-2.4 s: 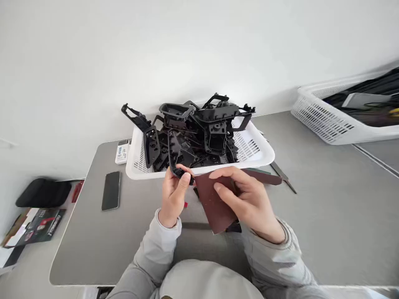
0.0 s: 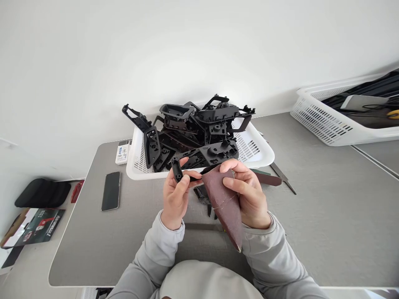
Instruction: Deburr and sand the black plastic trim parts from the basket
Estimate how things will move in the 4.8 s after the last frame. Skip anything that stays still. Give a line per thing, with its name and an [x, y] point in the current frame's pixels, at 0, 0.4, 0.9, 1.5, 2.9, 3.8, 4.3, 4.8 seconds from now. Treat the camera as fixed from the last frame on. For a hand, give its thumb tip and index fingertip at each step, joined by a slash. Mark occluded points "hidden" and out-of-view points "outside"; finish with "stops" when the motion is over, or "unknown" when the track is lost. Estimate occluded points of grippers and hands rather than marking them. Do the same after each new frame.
black plastic trim part: [206, 156] [210, 154] [206, 153] [198, 153] [187, 166] [176, 164] [169, 163] [170, 163]
folded reddish-brown sandpaper: [224, 203] [217, 203] [213, 199] [222, 200] [233, 203] [220, 204] [210, 201] [216, 200]
left hand: [189, 174]/[186, 160] [196, 175]/[189, 171] [192, 173]/[186, 174] [180, 168]/[179, 169] [186, 169]/[185, 168] [193, 171]/[190, 171] [186, 171]/[186, 170] [183, 169]/[184, 167]
right hand: [219, 177]/[219, 172] [215, 180]/[213, 177] [214, 180]/[208, 177] [219, 178]/[216, 175] [224, 175]/[225, 168] [214, 178]/[215, 171] [208, 183]/[204, 181] [213, 180]/[209, 177]

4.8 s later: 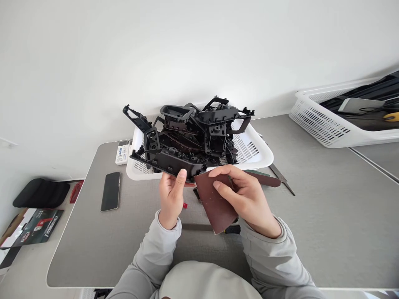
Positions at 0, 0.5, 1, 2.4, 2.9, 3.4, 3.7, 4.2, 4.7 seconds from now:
black plastic trim part: [170, 163] [181, 162] [180, 155] [175, 156] [179, 158] [181, 159] [182, 158] [176, 160] [167, 160]
folded reddish-brown sandpaper: [216, 200] [230, 202] [220, 204] [211, 201] [223, 205] [224, 207] [230, 206] [222, 205] [217, 201]
left hand: [183, 169]/[184, 167] [182, 169]/[181, 166] [178, 168]/[160, 152] [186, 177]/[189, 174] [183, 176]/[181, 172] [187, 177]/[178, 175] [186, 175]/[176, 178] [184, 176]/[174, 176] [185, 181]/[179, 180]
right hand: [213, 181]/[209, 178] [222, 174]/[224, 167] [215, 178]/[216, 172] [212, 181]/[209, 176] [220, 178]/[220, 174] [219, 179]/[222, 176] [223, 178]/[224, 172] [217, 179]/[217, 175] [216, 181]/[212, 178]

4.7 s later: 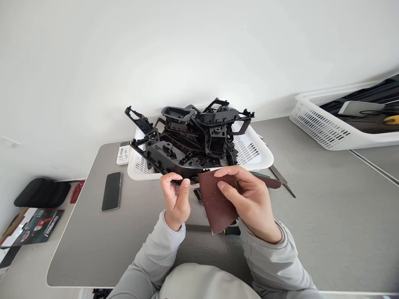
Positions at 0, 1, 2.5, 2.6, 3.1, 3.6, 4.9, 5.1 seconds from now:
black plastic trim part: [168, 160] [186, 173] [174, 161] [175, 162] [192, 165] [196, 165] [192, 170] [193, 170]
folded reddish-brown sandpaper: [217, 201] [226, 208] [218, 211] [222, 210] [221, 216] [223, 217] [217, 183] [216, 183]
left hand: [186, 181]/[180, 180] [188, 178]/[178, 174] [193, 175]/[188, 183] [191, 175]/[186, 183] [188, 184]/[178, 182] [189, 185]/[179, 182] [195, 178]/[185, 184] [197, 179]/[185, 185]
right hand: [216, 181]/[213, 178] [214, 182]/[212, 175] [216, 191]/[211, 187] [219, 186]/[215, 182] [215, 187]/[210, 185] [216, 188]/[213, 185] [207, 188]/[199, 189] [206, 189]/[200, 191]

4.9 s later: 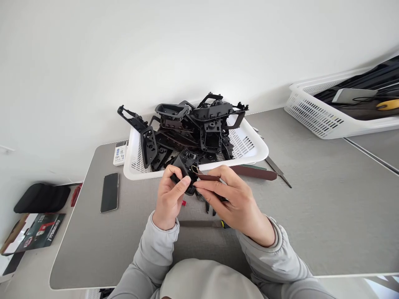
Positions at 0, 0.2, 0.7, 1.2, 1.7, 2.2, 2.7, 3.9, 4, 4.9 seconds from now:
black plastic trim part: [186, 167] [186, 168] [184, 169] [185, 166] [188, 164] [190, 162] [206, 153] [171, 155] [170, 155] [176, 159]
folded reddish-brown sandpaper: [210, 179] [210, 179] [209, 178] [220, 185] [216, 199] [224, 204] [235, 192] [202, 201] [207, 197] [224, 203]
left hand: [189, 176]/[179, 181] [190, 177]/[179, 183] [188, 176]/[178, 181] [180, 186]/[170, 179] [183, 189]/[169, 181] [183, 194]/[170, 184] [193, 186]/[186, 165] [175, 170]/[167, 157] [174, 170]/[166, 157] [179, 171]/[167, 154]
right hand: [201, 185]/[193, 186] [201, 186]/[194, 188] [202, 184]/[194, 187] [218, 172]/[223, 176] [209, 179]/[208, 179] [213, 178]/[212, 178] [228, 165]/[233, 167] [205, 182]/[200, 186] [209, 179]/[203, 182] [210, 176]/[214, 176]

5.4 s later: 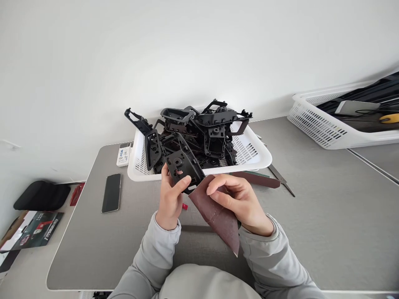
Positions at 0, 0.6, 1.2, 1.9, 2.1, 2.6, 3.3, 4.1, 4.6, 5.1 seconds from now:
black plastic trim part: [181, 162] [178, 160] [178, 162] [164, 169] [161, 174] [173, 187] [212, 222] [187, 214] [192, 220] [183, 215]
folded reddish-brown sandpaper: [217, 213] [222, 193] [225, 194] [213, 201] stops
dark grey cloth: hidden hidden hidden [208, 194] [206, 195] [221, 184] [202, 190] [201, 198] [197, 201] [193, 239]
left hand: [191, 175]/[178, 161] [189, 175]/[166, 158] [196, 177]/[168, 162] [166, 175]/[153, 167] [164, 183]/[150, 174] [182, 209]/[160, 182] [183, 208]/[195, 208] [176, 198]/[180, 184] [180, 208]/[180, 185] [179, 212]/[173, 184]
right hand: [209, 191]/[210, 199] [221, 175]/[217, 179] [225, 173]/[222, 176] [211, 189]/[200, 176] [215, 194]/[206, 188] [224, 184]/[223, 179] [211, 201]/[199, 191] [201, 197]/[194, 184] [204, 193]/[190, 188] [202, 240]/[189, 246]

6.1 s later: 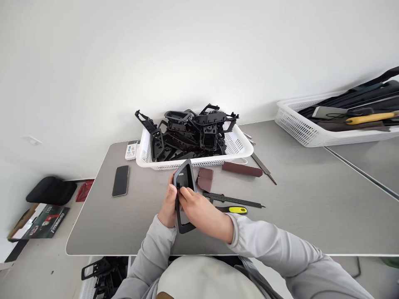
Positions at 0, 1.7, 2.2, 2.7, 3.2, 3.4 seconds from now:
black plastic trim part: [185, 191] [177, 190] [176, 190] [170, 189] [173, 185] [180, 179]
dark grey cloth: [181, 191] [181, 217] [177, 213] [180, 255] [204, 206] [196, 201]
left hand: [171, 182]/[178, 171] [161, 172]/[181, 177] [159, 172]/[181, 175] [153, 172]/[171, 170] [164, 177]/[164, 166] [190, 189]/[171, 165]
right hand: [184, 205]/[180, 206] [184, 214]/[172, 224] [182, 210]/[176, 217] [189, 232]/[178, 247] [194, 193]/[186, 194] [187, 179]/[184, 180]

